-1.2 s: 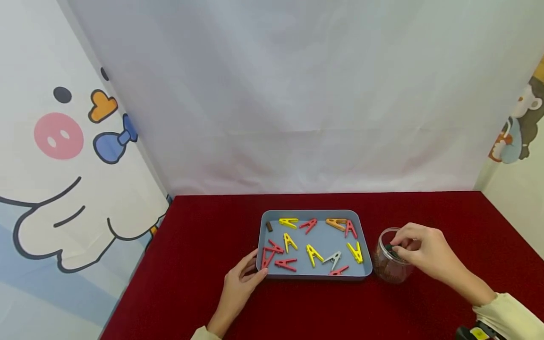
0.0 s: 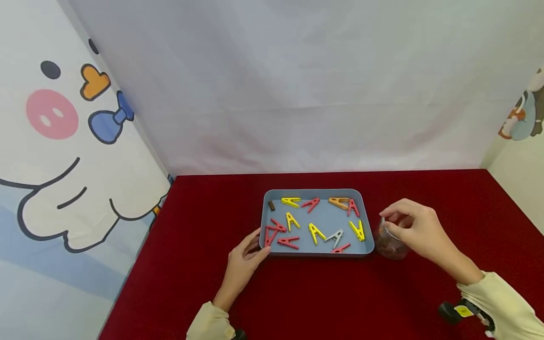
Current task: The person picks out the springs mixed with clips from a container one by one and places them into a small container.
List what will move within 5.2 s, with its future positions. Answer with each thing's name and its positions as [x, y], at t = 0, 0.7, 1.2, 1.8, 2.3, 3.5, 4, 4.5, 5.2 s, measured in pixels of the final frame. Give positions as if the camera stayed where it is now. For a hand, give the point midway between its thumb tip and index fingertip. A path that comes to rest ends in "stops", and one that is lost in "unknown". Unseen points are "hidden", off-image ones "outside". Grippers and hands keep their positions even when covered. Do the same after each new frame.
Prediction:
right hand: [371, 218] [336, 215] [318, 212] [303, 207] [295, 205] [271, 203] [268, 205] [275, 201] [277, 205]

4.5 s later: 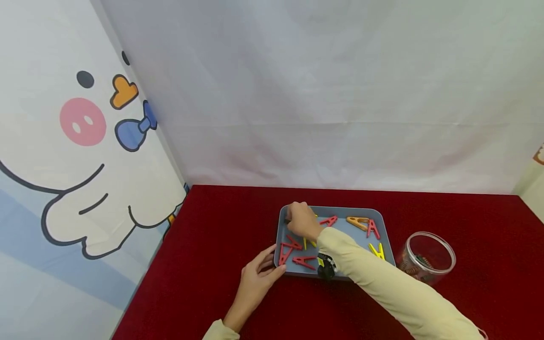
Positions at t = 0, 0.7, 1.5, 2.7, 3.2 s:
brown spring: [287, 221] [296, 223] [321, 231] [371, 239] [404, 245]
right hand: [290, 218] [292, 222] [317, 231] [366, 236] [399, 242]

